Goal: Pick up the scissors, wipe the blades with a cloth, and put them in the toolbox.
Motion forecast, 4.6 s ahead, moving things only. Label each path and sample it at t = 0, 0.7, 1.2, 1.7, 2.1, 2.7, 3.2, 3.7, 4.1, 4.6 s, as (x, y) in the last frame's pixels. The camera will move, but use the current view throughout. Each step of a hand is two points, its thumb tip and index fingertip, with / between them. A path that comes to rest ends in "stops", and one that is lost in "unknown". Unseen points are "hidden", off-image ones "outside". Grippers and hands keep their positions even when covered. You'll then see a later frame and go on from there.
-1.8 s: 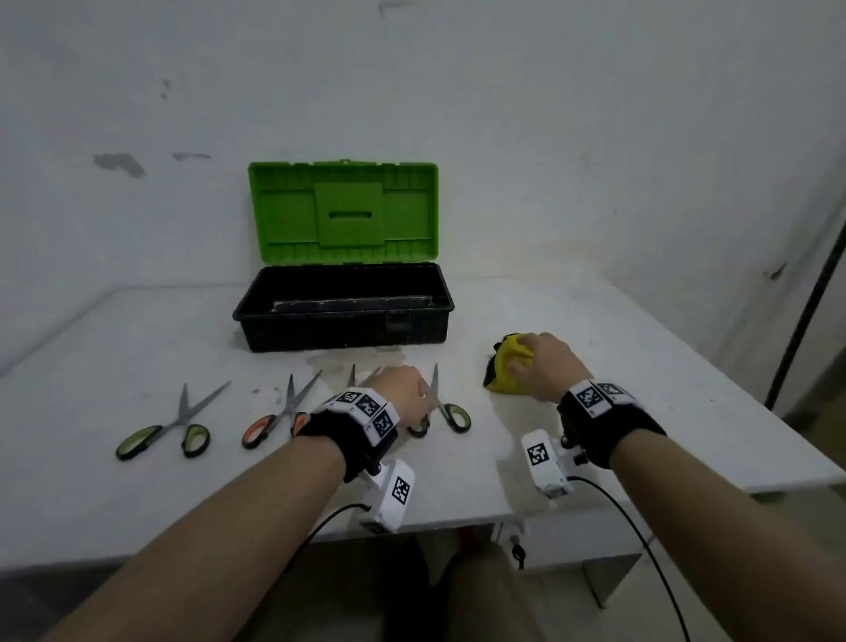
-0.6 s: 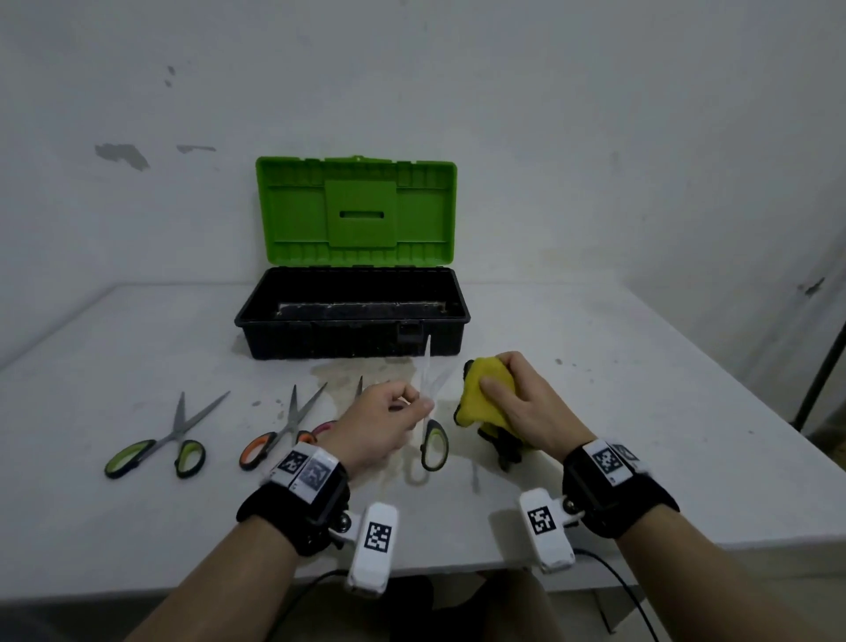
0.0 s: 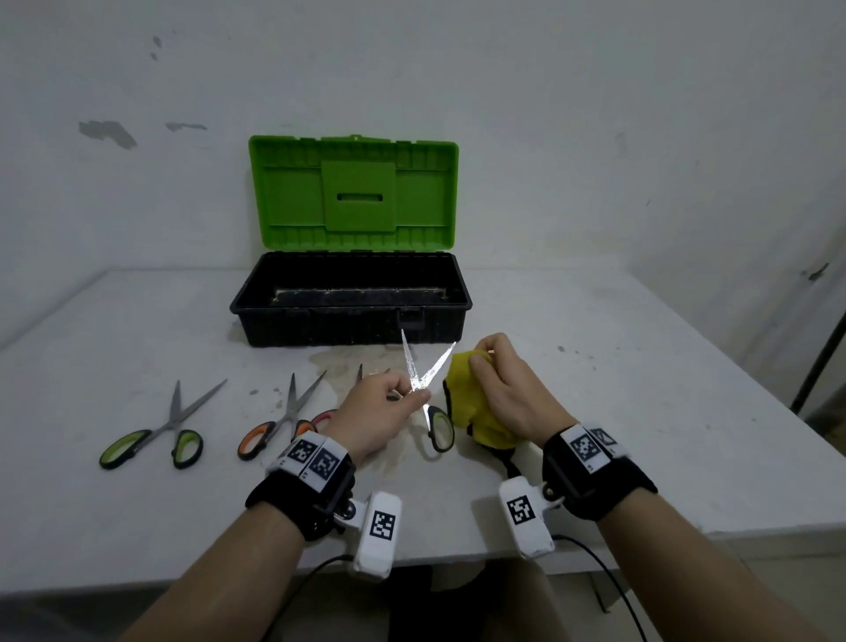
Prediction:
yellow-and-black cloth: (476, 404) (453, 414) (464, 425) (473, 426) (487, 433) (506, 399) (499, 415) (480, 441) (532, 414) (478, 453)
left hand: (427, 386)/(412, 405) (439, 394)/(431, 401) (438, 383)/(423, 406) (438, 392)/(416, 408) (442, 391)/(423, 406) (437, 400)/(415, 417) (439, 404)/(417, 417) (439, 401)/(422, 409) (428, 383)/(417, 387) (439, 397)/(436, 415)
right hand: (476, 355)/(475, 362) (435, 391)/(433, 374) (447, 390)/(445, 366) (458, 379)/(448, 368) (461, 385)/(452, 376) (495, 347)/(487, 348) (492, 355)/(486, 356) (463, 376)/(458, 388) (523, 347)/(516, 355) (444, 393)/(436, 389)

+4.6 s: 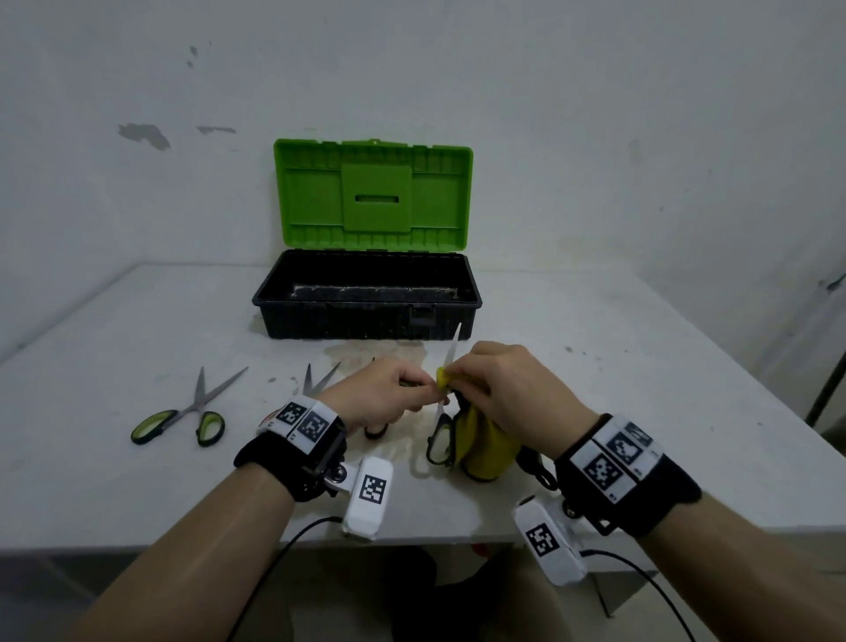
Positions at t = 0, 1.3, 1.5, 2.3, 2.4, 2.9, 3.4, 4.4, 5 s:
green-and-black handled scissors: (440, 393) (443, 416) (450, 423) (449, 427) (450, 424) (452, 400) (451, 408) (462, 416) (467, 406)
yellow-and-black cloth: (482, 439) (489, 436) (492, 441) (489, 430) (494, 420) (485, 464) (483, 471) (492, 477) (509, 456)
left hand: (447, 387)/(444, 404) (444, 407)/(444, 419) (451, 419)/(448, 434) (450, 422)/(446, 433) (449, 420)/(447, 433) (449, 392)/(452, 415) (447, 395)/(447, 415) (433, 400)/(442, 396) (444, 402)/(469, 400)
right hand: (452, 382)/(444, 379) (468, 391)/(461, 392) (463, 391)/(458, 392) (473, 367)/(466, 375) (488, 350)/(482, 356) (455, 390)/(450, 393) (452, 409)/(445, 409) (470, 411)/(471, 414) (498, 388)/(493, 391)

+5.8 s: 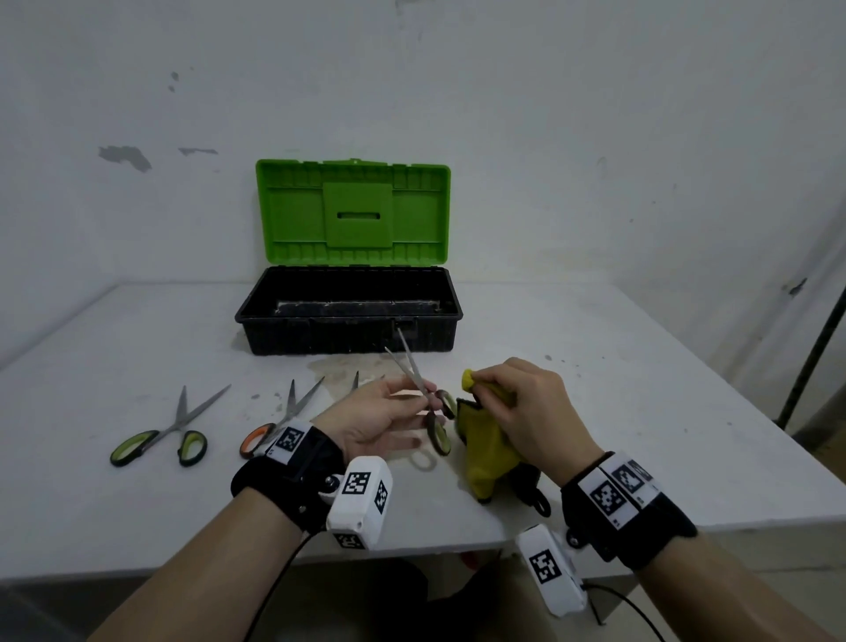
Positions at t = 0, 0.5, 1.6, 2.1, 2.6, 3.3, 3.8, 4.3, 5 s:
green-and-black handled scissors: (424, 392) (413, 392) (415, 408) (420, 410) (436, 401) (438, 402) (435, 408) (434, 399) (425, 405)
yellow-and-black cloth: (490, 445) (490, 449) (487, 447) (483, 449) (474, 461) (491, 442) (497, 418) (496, 430) (490, 446)
left hand: (427, 400)/(436, 392) (414, 399)/(417, 393) (420, 413)/(408, 409) (416, 415)/(406, 416) (431, 406)/(429, 416) (436, 403)/(427, 415) (431, 405)/(420, 417) (433, 400)/(423, 410) (427, 404)/(424, 414)
right hand: (476, 390)/(470, 382) (472, 390)/(466, 385) (464, 385)/(465, 378) (468, 386)/(457, 391) (443, 412)/(441, 391) (461, 396)/(452, 388) (478, 374)/(476, 369) (492, 362)/(491, 365) (472, 388)/(475, 388)

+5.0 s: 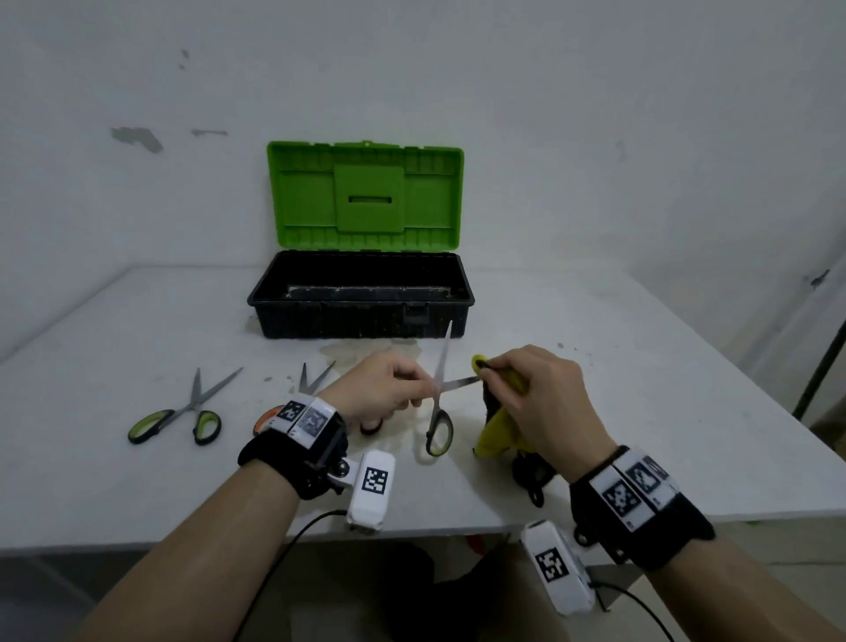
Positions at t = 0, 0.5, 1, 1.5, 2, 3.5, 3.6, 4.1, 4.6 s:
green-and-black handled scissors: (438, 389) (443, 415) (446, 416) (448, 418) (449, 424) (451, 400) (451, 404) (457, 415) (456, 417)
yellow-and-black cloth: (502, 430) (482, 458) (490, 447) (492, 462) (494, 462) (483, 502) (484, 489) (474, 485) (483, 492)
left hand: (439, 388)/(437, 398) (445, 415)/(436, 421) (450, 415)/(440, 422) (449, 417)/(437, 425) (447, 425)/(441, 432) (447, 397)/(445, 408) (448, 394)/(446, 409) (435, 389)/(440, 394) (421, 397)/(442, 391)
right hand: (485, 372)/(488, 373) (454, 390)/(453, 388) (461, 384)/(460, 383) (459, 392)/(458, 392) (467, 395)/(461, 397) (452, 435)/(449, 435) (456, 418)/(453, 418) (448, 418)/(451, 420) (456, 427)/(453, 427)

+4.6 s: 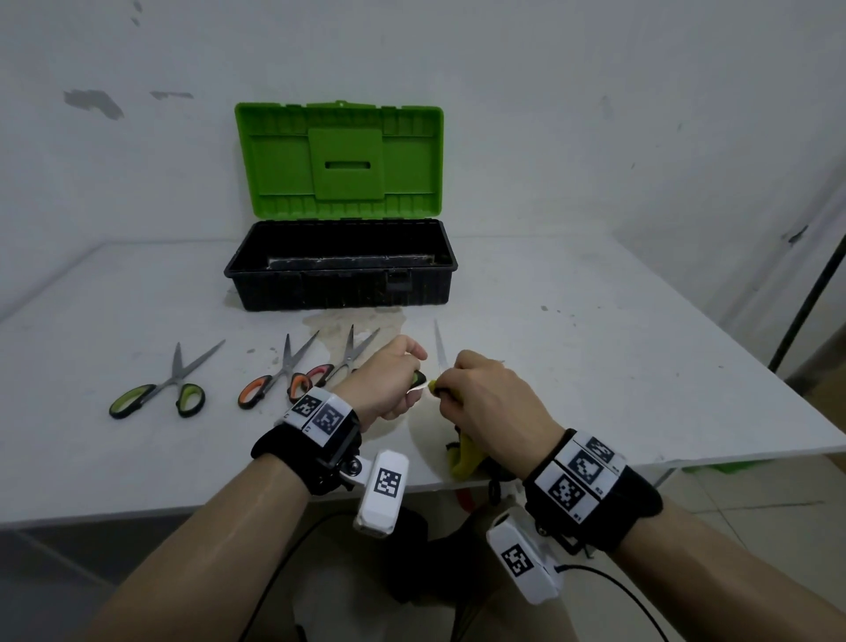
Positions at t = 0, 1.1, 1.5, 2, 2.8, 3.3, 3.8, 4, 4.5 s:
green-and-black handled scissors: (440, 379) (435, 354) (434, 350) (439, 318) (435, 301) (403, 239) (401, 248) (405, 264) hidden
yellow-and-black cloth: (468, 447) (518, 398) (499, 376) (502, 395) stops
left hand: (405, 360)/(426, 355) (413, 333)/(425, 348) (427, 346)/(425, 357) (428, 316)/(434, 323) (415, 322)/(420, 326) (360, 243)/(364, 246) (239, 252)/(251, 256) (241, 256)/(254, 256) (251, 259)/(250, 256)
right hand: (440, 387)/(437, 388) (518, 335)/(518, 341) (493, 324)/(501, 321) (461, 334)/(456, 339) (447, 310)/(457, 311) (406, 261)/(426, 284) (400, 255)/(417, 246) (409, 262)/(422, 256) (408, 249)/(417, 250)

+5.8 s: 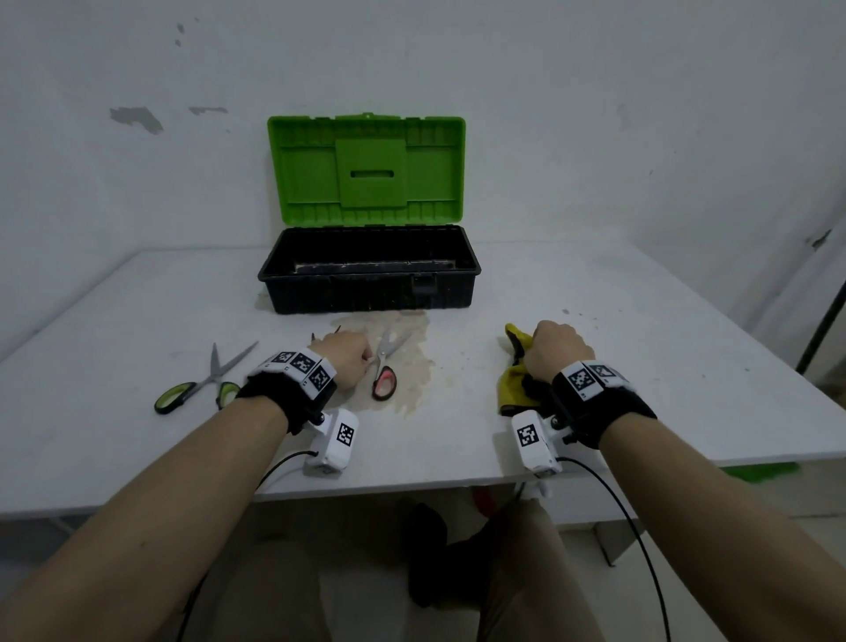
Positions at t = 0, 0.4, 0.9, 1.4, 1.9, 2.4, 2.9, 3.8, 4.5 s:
yellow-and-black cloth: (517, 375) (497, 347) (470, 387) (477, 399) (481, 410) (487, 400) (496, 383) (482, 401) (507, 395)
red-and-black handled scissors: (377, 360) (388, 306) (404, 353) (428, 362) (433, 363) (431, 358) (431, 361) (431, 353) (425, 365)
left hand: (366, 362)/(366, 365) (378, 312)/(384, 323) (410, 354)/(396, 371) (434, 362)/(416, 379) (440, 365)/(422, 382) (438, 363)/(421, 379) (436, 365)/(413, 382) (436, 360)/(418, 370) (429, 370)/(413, 381)
right hand: (533, 353)/(538, 351) (514, 305)/(501, 303) (460, 339)/(463, 351) (451, 348)/(451, 338) (444, 360)/(438, 347) (459, 340)/(454, 331) (477, 326)/(475, 319) (459, 340)/(457, 337) (491, 332)/(490, 337)

